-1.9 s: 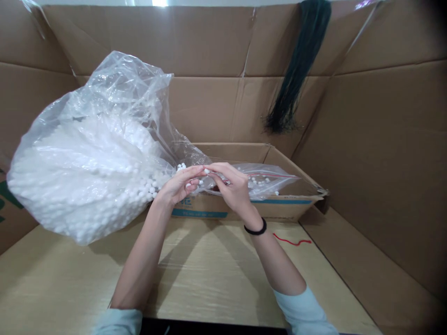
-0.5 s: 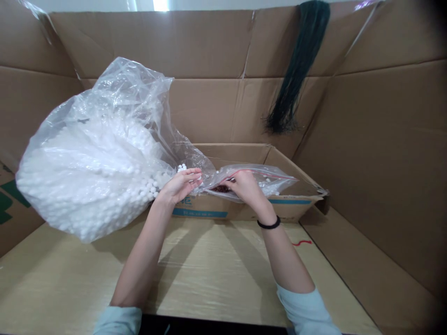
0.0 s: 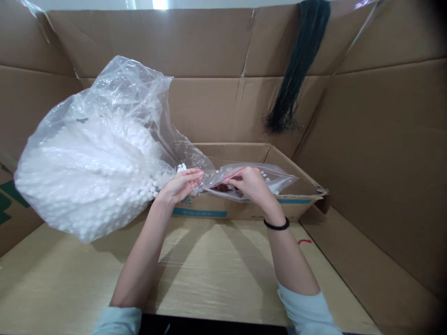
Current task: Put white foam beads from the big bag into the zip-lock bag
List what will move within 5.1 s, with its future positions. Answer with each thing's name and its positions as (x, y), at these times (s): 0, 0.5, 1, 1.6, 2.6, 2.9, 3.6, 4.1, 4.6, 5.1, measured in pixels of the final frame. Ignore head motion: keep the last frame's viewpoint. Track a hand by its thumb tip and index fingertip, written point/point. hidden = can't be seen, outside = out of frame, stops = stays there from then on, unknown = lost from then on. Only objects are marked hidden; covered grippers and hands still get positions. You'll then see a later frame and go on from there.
left hand: (202, 175)/(201, 171) (204, 176)/(205, 171) (204, 176)/(205, 172) (204, 176)/(206, 171) (202, 174)/(204, 170) (202, 173)/(203, 170) (202, 173)/(203, 170) (202, 173)/(203, 170) (203, 172)/(203, 170) (204, 199)/(206, 188)
right hand: (224, 179)/(221, 181) (229, 179)/(220, 181) (221, 168)/(213, 163) (210, 173)/(204, 174) (205, 177)/(202, 166) (202, 177)/(200, 167) (203, 176)/(197, 170) (202, 177)/(202, 163) (205, 174)/(199, 172) (245, 160)/(247, 140)

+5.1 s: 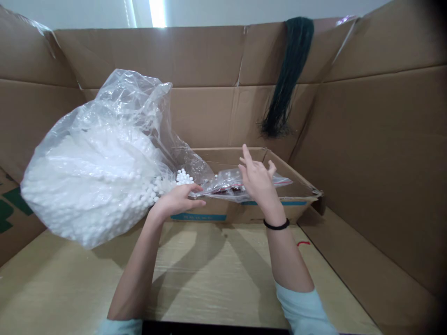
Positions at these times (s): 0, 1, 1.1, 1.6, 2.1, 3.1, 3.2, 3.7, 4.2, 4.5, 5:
left hand: (203, 203)/(205, 193) (191, 176)/(194, 178) (187, 177)/(186, 176) (169, 189)/(163, 203) (187, 195)/(175, 192) (190, 192)/(177, 201) (187, 190)/(178, 194) (184, 184)/(186, 190) (176, 184)/(181, 187) (175, 190)/(180, 194) (176, 190)/(181, 192)

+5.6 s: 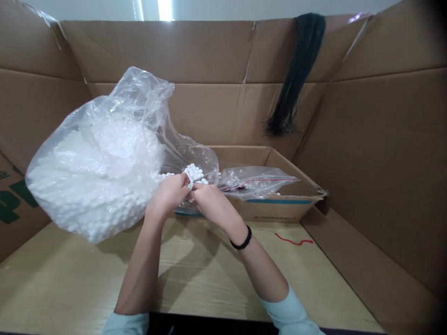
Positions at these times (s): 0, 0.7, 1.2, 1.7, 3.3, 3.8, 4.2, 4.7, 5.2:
handful of white foam beads: hidden (193, 177) (193, 174) (175, 173) (206, 175) (209, 174) (211, 174) stops
left hand: (185, 182)/(187, 189) (200, 164)/(204, 171) (193, 168)/(194, 166) (174, 170)/(171, 165) (210, 162)/(212, 173) (213, 173)/(214, 175) (214, 174)/(217, 176) (215, 176)/(218, 177) (216, 174)/(220, 180)
right hand: (196, 197)/(191, 202) (200, 176)/(194, 173) (195, 176)/(192, 164) (196, 197)/(195, 203) (237, 184)/(240, 193) (233, 179)/(226, 182) unknown

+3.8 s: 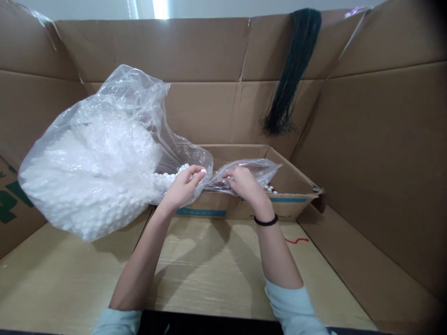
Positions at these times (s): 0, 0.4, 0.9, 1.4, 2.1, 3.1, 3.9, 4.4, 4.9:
handful of white foam beads: (202, 172) (205, 173) (207, 174) (207, 174) (210, 175) (211, 173) (211, 172) (207, 169) (198, 179)
left hand: (206, 171)/(208, 174) (208, 173)/(211, 175) (209, 174)/(212, 176) (209, 173)/(213, 178) (212, 173)/(204, 187) (213, 171)/(218, 176) (213, 171)/(220, 176) (209, 167)/(207, 183) (199, 174)/(211, 170)

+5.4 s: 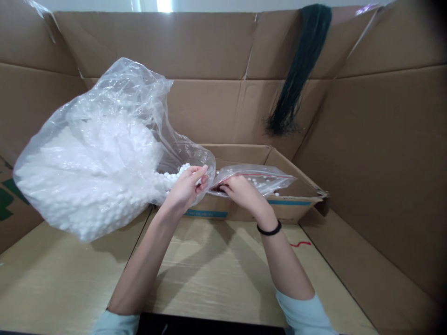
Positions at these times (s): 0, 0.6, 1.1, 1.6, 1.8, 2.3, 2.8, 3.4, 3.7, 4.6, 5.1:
white foam bead: hidden hidden (213, 176) (211, 177) (210, 174) (209, 172) (237, 159) hidden hidden hidden hidden
left hand: (210, 166)/(203, 175) (211, 165)/(210, 178) (216, 170)/(212, 179) (214, 170)/(210, 180) (212, 169)/(208, 178) (210, 167)/(207, 179) (205, 180)/(207, 170) (199, 160)/(205, 174) (200, 157)/(197, 177) (210, 166)/(214, 178) (216, 170)/(217, 182)
right hand: (225, 185)/(215, 187) (229, 182)/(227, 185) (223, 172)/(217, 166) (219, 174)/(213, 170) (215, 176)/(211, 167) (214, 175)/(210, 169) (240, 162)/(236, 158) (240, 181)/(233, 188) (223, 186)/(215, 190) (230, 183)/(225, 186) (222, 170)/(219, 170)

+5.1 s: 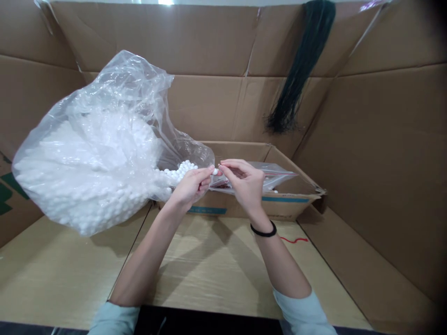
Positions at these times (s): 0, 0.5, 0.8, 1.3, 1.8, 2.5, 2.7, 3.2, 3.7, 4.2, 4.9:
clear zip-lock bag with red seal: (258, 177) (258, 177) (258, 177) (258, 177) (258, 177) (258, 177) (253, 174) (253, 178) (253, 178) (253, 177) (249, 181)
handful of white foam beads: hidden hidden hidden hidden hidden (199, 178) (207, 173) (213, 169) (215, 172) (214, 172) (223, 176)
left hand: (217, 166)/(218, 178) (215, 167)/(213, 178) (213, 164)/(209, 177) (215, 164)/(211, 175) (213, 161)/(212, 174) (210, 168)/(202, 169) (213, 166)/(205, 170) (214, 166)/(217, 166) (221, 173)/(219, 172) (221, 173)/(219, 172) (226, 176)/(229, 175)
right hand: (223, 167)/(220, 166) (220, 169)/(213, 171) (214, 173)/(212, 166) (214, 171)/(210, 168) (216, 170)/(212, 169) (241, 165)/(239, 174) (239, 178)/(235, 185) (229, 185)/(223, 190) (226, 184)/(217, 185) (231, 181)/(222, 181) (238, 175)/(237, 171)

